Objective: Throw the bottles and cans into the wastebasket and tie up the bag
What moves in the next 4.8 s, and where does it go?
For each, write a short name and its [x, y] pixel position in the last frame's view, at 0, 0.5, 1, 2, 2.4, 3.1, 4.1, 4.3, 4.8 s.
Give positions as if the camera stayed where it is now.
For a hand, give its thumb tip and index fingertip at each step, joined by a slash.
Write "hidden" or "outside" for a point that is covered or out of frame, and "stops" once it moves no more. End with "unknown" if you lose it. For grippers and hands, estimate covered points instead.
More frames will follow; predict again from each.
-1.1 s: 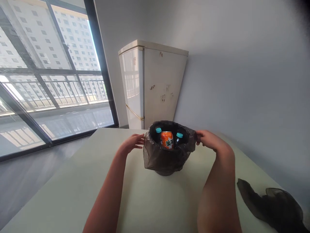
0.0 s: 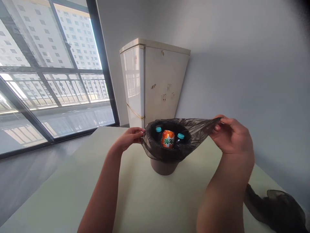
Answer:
black trash bag with bottles and cans: [172, 144] [173, 137] [173, 135] [172, 130] [172, 131] [172, 132] [171, 134] [171, 134] [170, 137]
left hand: [146, 133]/[146, 134] [138, 124]/[135, 123] [132, 120]/[130, 119] [136, 124]/[133, 123] [139, 122]/[139, 125] [135, 119]/[136, 119] [127, 116]/[131, 117] [125, 116]/[129, 116] unknown
right hand: [220, 120]/[219, 122] [223, 120]/[227, 125] [223, 121]/[227, 125] [223, 116]/[220, 121] [205, 118]/[203, 123] [200, 121]/[201, 118] [216, 123]/[216, 121] unknown

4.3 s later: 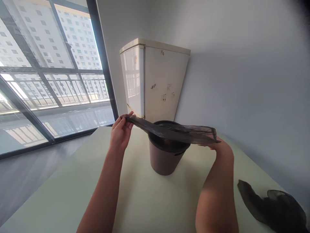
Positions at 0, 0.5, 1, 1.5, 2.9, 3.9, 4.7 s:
black trash bag with bottles and cans: [170, 134] [169, 137] [170, 136] [171, 136] [166, 138] [165, 136] [164, 139]

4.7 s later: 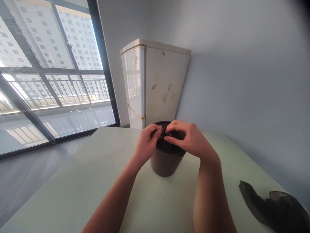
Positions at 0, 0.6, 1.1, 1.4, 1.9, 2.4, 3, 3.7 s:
left hand: [162, 129]/[165, 134] [156, 128]/[161, 127] [150, 127]/[156, 127] [147, 127]/[152, 126] [144, 127]/[148, 126] [149, 125]/[150, 125] [161, 134]/[164, 129] [166, 134]/[169, 131]
right hand: [166, 137]/[166, 136] [171, 132]/[173, 136] [175, 132]/[178, 137] [177, 132]/[179, 137] [183, 132]/[183, 136] [181, 128]/[182, 130] [165, 132]/[163, 133] [165, 137]/[164, 142]

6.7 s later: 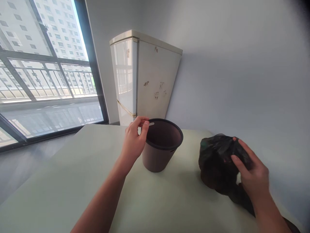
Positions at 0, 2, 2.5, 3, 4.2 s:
black trash bag with bottles and cans: [220, 163] [233, 170] stops
empty black trash bag: [247, 203] [251, 196] [241, 175] [176, 147] [169, 142]
left hand: [148, 121]/[151, 122] [151, 123]/[152, 128] [180, 153]/[175, 134] [144, 122]/[148, 121] [131, 121]/[136, 121]
right hand: [232, 153]/[240, 140] [251, 180]/[254, 179] [213, 153]/[211, 148] [184, 122]/[180, 120] [208, 124]/[203, 123]

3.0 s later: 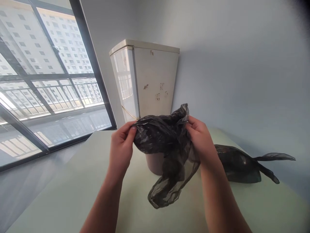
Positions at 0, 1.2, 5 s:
empty black trash bag: [167, 149] [159, 144] hidden
left hand: [137, 126]/[142, 124] [125, 126]/[131, 125] [207, 209]/[212, 207]
right hand: [180, 123]/[176, 120] [204, 123]/[198, 122] unknown

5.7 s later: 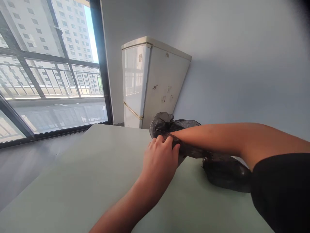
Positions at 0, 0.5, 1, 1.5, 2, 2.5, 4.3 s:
empty black trash bag: [172, 128] [173, 134] [174, 134] [176, 135] [176, 139] [174, 141] [179, 140]
left hand: [175, 144]/[174, 143] [146, 143]/[148, 149] [148, 148]/[149, 155] [154, 149]/[156, 156] [157, 148]/[156, 143] [148, 139]/[151, 130] [166, 153]/[161, 148]

